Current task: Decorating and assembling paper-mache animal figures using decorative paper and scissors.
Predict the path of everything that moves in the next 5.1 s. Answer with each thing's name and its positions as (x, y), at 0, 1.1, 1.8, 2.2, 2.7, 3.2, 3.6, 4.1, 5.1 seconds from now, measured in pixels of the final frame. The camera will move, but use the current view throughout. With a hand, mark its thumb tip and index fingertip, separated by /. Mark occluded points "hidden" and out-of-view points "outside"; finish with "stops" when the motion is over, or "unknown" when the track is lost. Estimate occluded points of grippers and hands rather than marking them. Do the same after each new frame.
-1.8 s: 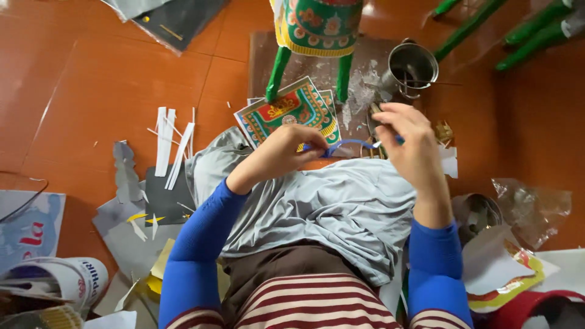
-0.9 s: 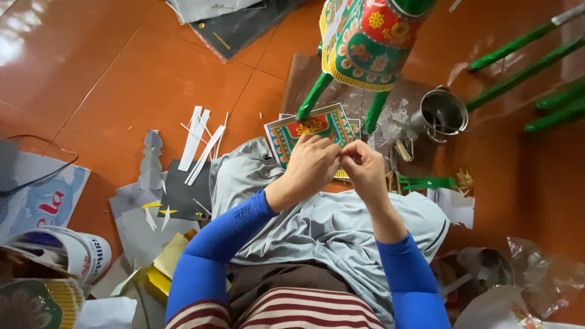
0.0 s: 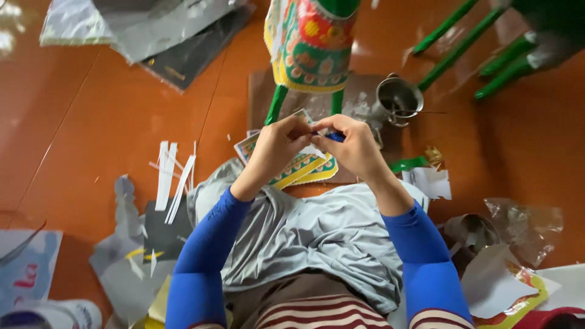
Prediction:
blue foil strip: (331, 136) outside outside outside outside outside outside outside outside
green paper horse with decorated saddle: (313, 46) (313, 46) (313, 46) (313, 46) (313, 46) (313, 46) (313, 46) (313, 46) (323, 5)
left hand: (309, 137)/(307, 133) outside outside outside outside outside (345, 3)/outside (359, 13)/outside outside
right hand: (314, 141)/(316, 127) outside outside outside outside outside outside outside outside

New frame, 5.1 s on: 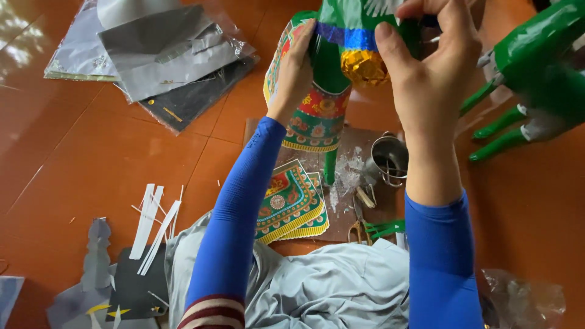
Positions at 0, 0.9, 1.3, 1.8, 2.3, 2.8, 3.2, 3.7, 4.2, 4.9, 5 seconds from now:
blue foil strip: (352, 37) (425, 150) (411, 127) (391, 82) (388, 96) (395, 107) (389, 113) (348, 106) (335, 102) (340, 107) (400, 90)
green paper horse with decorated saddle: (329, 69) (358, 106) (369, 105) (365, 102) (371, 106) (388, 114) (393, 87) (370, 58) (363, 50) stops
left hand: (306, 49)/(313, 19) (354, 82)/(370, 63) (348, 83)/(361, 64) (339, 74)/(323, 19) (378, 95)/(384, 29) (380, 98)/(408, 51) (370, 93)/(405, 53) (356, 96)/(372, 52) (354, 90)/(367, 47) (364, 93)/(375, 51) (364, 93)/(376, 51)
right hand: (384, 30)/(406, 21) (422, 149)/(430, 125) (418, 126)/(422, 101) (398, 81)/(444, 30) (379, 93)/(428, 39) (373, 104)/(410, 63) (407, 135)/(400, 121) (356, 101)/(354, 98) (339, 79)/(339, 78) (334, 89)/(335, 83) (342, 93)/(340, 83)

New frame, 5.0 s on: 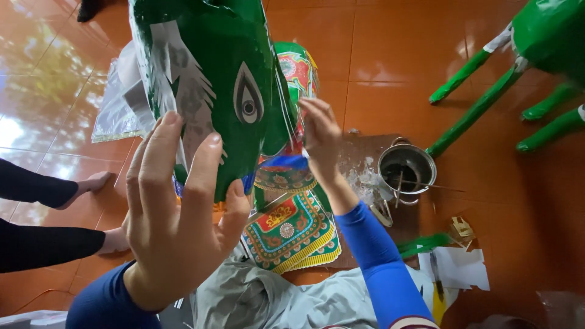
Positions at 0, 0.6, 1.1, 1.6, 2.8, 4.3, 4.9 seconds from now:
blue foil strip: (279, 163) (275, 170) (279, 177) (284, 179) (266, 186) hidden (188, 164)
green paper horse with decorated saddle: (242, 114) (257, 112) (270, 122) (254, 132) (247, 117) (239, 145) (239, 145)
left hand: (231, 177)/(211, 139) (223, 196)/(208, 152) (217, 214)/(196, 173) (234, 206)/(220, 163) (237, 191)/(224, 154) (206, 217)/(125, 163) (181, 216)/(163, 193)
right hand: (304, 115)/(298, 105) (368, 148)/(374, 141) (379, 157)/(380, 150) (345, 180)/(333, 175) (299, 107)/(301, 104) (311, 119)/(309, 101) (271, 233)/(258, 235)

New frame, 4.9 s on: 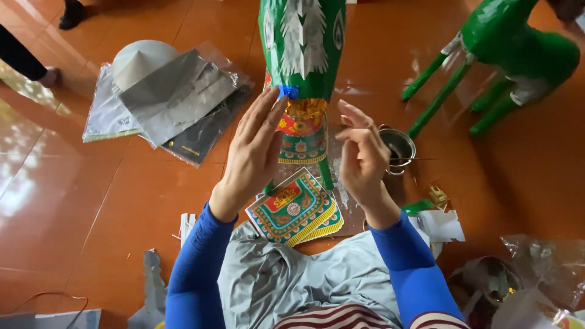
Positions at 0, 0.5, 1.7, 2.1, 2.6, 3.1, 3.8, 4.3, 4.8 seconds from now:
long blue foil strip with white back: hidden hidden hidden hidden hidden (448, 299) (386, 226) (295, 208) (263, 184)
gold-handled scissors: (364, 214) (364, 214) (364, 214) (364, 214) (364, 214) (364, 214) (364, 214) (364, 214) (352, 199)
left hand: (277, 129)/(282, 97) (277, 116)/(296, 78) (270, 104)/(293, 82) (257, 192)/(260, 178) (300, 229)/(301, 219) (303, 235)/(305, 225) (353, 228)/(359, 205) (246, 221)/(249, 220) (249, 204)/(251, 203)
right hand: (350, 130)/(342, 132) (337, 125)/(330, 126) (342, 141)/(335, 142) (436, 208)/(441, 195) (495, 316)/(510, 302) (446, 306)/(451, 308) (390, 231)/(387, 225) (355, 200)/(357, 197) (349, 207)/(349, 190)

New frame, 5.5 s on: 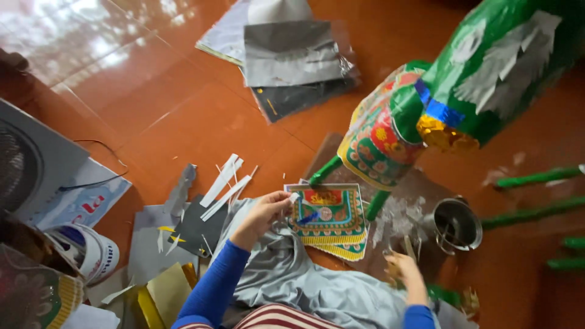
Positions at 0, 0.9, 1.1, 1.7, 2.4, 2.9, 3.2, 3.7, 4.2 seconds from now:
long blue foil strip with white back: (306, 214) (301, 208) (304, 202) (316, 205) (318, 224) (318, 244) (320, 245) (319, 259) (323, 237)
gold-handled scissors: (393, 263) (419, 269) (360, 250) (335, 261) (334, 264) (327, 273) (329, 272) (339, 277) (384, 244)
left hand: (289, 200)/(293, 198) (303, 199)/(307, 199) (308, 192)/(310, 192) (313, 214)/(315, 209) (318, 231)/(333, 216) (309, 244)/(326, 236) (314, 246)/(326, 240) (320, 255)/(330, 250) (322, 230)/(329, 223)
right hand: (386, 257)/(387, 254) (413, 286)/(418, 265) (355, 267)/(362, 244) (323, 274)/(326, 249) (324, 277)/(327, 260) (315, 285)/(322, 271) (318, 287)/(324, 271) (332, 285)/(326, 275) (377, 243)/(387, 244)

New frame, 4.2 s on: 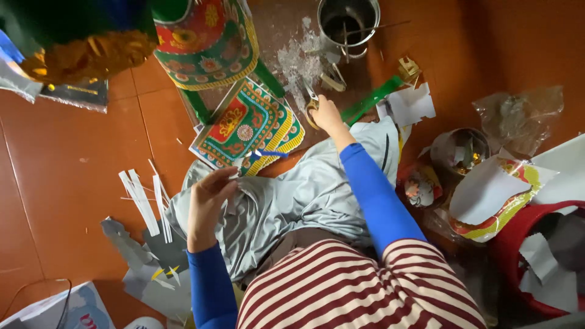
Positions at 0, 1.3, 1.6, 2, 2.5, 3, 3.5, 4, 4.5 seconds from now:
long blue foil strip with white back: (263, 154) hidden (402, 68) stops
short white-backed foil piece: hidden hidden hidden hidden (195, 163) (192, 167) (177, 167) (175, 167) (167, 162)
gold-handled scissors: (313, 105) (327, 106) stops
thin wooden glue stick: (346, 38) (346, 38) (355, 29) (344, 103) (267, 170) (243, 172) (247, 176) (256, 178) (259, 177)
left hand: (235, 186)/(235, 172) (261, 186)/(261, 181) (253, 184)/(256, 181) (217, 164)/(222, 159) (184, 167)/(185, 152) (189, 176)/(186, 157) (169, 179)/(168, 159) (155, 181)/(158, 158) (153, 174)/(154, 153)
right hand: (307, 110)/(316, 100) (382, 45)/(384, 41) (358, 46)/(356, 36) (361, 126)/(352, 117) (305, 191)/(298, 183) (279, 191)/(273, 182) (281, 192)/(275, 184) (290, 193)/(282, 185) (288, 195)/(282, 186)

